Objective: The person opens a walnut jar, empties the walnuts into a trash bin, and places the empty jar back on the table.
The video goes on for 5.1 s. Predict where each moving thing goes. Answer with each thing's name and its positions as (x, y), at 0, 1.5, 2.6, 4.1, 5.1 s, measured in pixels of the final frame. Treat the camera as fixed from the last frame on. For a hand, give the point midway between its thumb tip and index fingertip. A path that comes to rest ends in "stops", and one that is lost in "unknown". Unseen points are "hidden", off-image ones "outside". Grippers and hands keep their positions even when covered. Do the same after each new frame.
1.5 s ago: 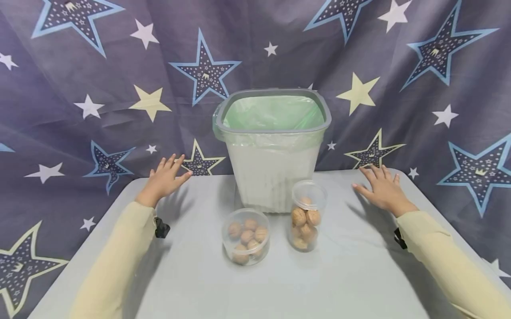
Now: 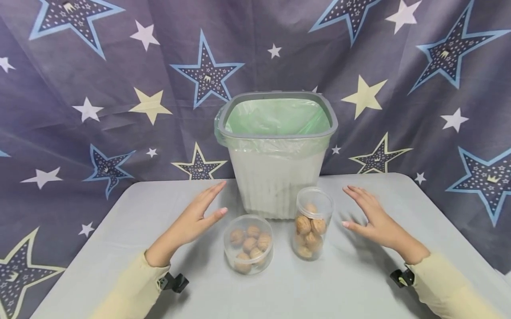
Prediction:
tall clear plastic jar of walnuts: (311, 228) (311, 228) (311, 228) (310, 228) (297, 213)
clear plastic screw lid: (315, 202) (315, 202) (315, 202) (312, 202) (282, 187)
left hand: (222, 195) (275, 198) (300, 193) (312, 201) (282, 187)
right hand: (338, 205) (315, 222) (306, 232) (298, 241) (297, 225)

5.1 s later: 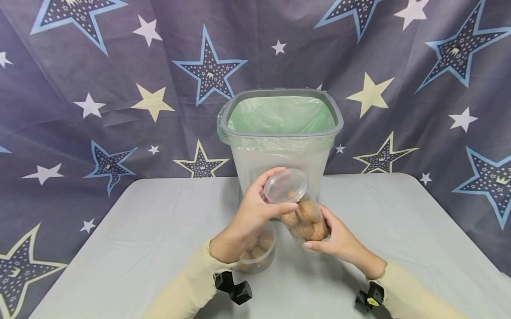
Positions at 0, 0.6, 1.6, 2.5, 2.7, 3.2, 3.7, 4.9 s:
tall clear plastic jar of walnuts: (300, 213) (299, 215) (298, 231) (297, 234) (298, 228) (297, 223) (298, 227) (299, 257)
clear plastic screw lid: (285, 186) (276, 188) (270, 210) (268, 213) (269, 205) (268, 204) (269, 207) (265, 239)
left hand: (286, 187) (276, 186) (268, 209) (267, 209) (269, 203) (269, 200) (256, 199) (260, 237)
right hand: (300, 225) (297, 225) (301, 237) (300, 241) (299, 236) (297, 232) (298, 236) (303, 266)

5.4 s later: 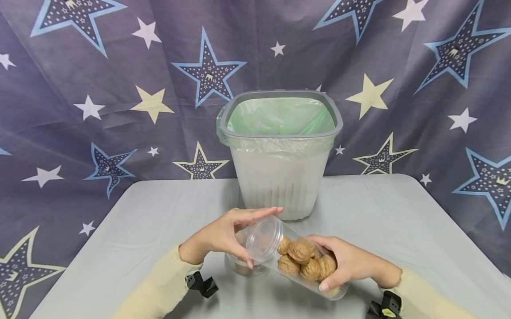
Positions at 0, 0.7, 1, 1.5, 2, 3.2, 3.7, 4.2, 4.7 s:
tall clear plastic jar of walnuts: (299, 258) (293, 247) (295, 244) (296, 236) (295, 233) (294, 244) (292, 253) stops
clear plastic screw lid: (264, 238) (263, 227) (265, 222) (266, 217) (265, 214) (263, 223) (258, 234) stops
left hand: (260, 238) (259, 224) (260, 220) (263, 214) (263, 211) (254, 221) (252, 231) stops
right hand: (303, 267) (297, 255) (296, 252) (296, 245) (296, 242) (297, 249) (296, 260) stops

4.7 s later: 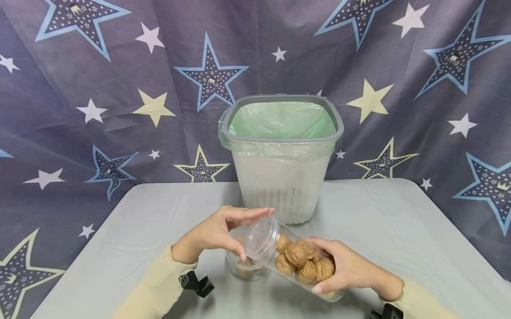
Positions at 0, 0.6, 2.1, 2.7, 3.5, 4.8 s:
tall clear plastic jar of walnuts: (295, 258) (297, 255) (300, 246) (300, 255) (301, 258) (301, 248)
left hand: (252, 235) (257, 233) (257, 229) (257, 241) (259, 245) (261, 231)
right hand: (299, 265) (300, 262) (304, 251) (306, 260) (306, 264) (305, 254)

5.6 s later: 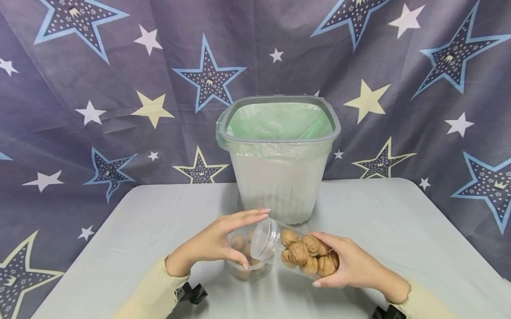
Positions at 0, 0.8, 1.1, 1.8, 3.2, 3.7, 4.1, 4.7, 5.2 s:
clear plastic screw lid: (265, 239) (263, 247) (264, 245) (265, 236) (264, 242) (263, 250) (263, 243) (265, 236) (266, 244)
left hand: (252, 241) (256, 246) (256, 244) (258, 234) (254, 250) (255, 250) (256, 242) (260, 233) (256, 254)

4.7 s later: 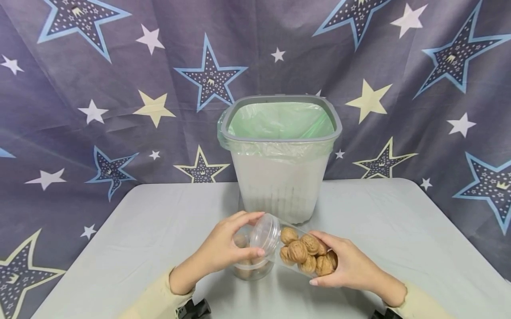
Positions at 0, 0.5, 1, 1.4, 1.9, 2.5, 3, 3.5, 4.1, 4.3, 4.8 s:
tall clear plastic jar of walnuts: (296, 249) (298, 255) (299, 261) (298, 259) (296, 252) (296, 247) (297, 261) (297, 265) (297, 254) (298, 252) (299, 250)
clear plastic screw lid: (265, 235) (266, 243) (264, 252) (264, 248) (263, 241) (263, 233) (262, 252) (262, 258) (263, 245) (263, 240) (266, 237)
left hand: (260, 232) (257, 253) (259, 254) (258, 249) (258, 238) (256, 230) (252, 250) (254, 256) (255, 242) (256, 237) (258, 238)
right hand: (302, 256) (303, 261) (304, 266) (303, 264) (301, 257) (301, 254) (303, 265) (304, 269) (302, 259) stops

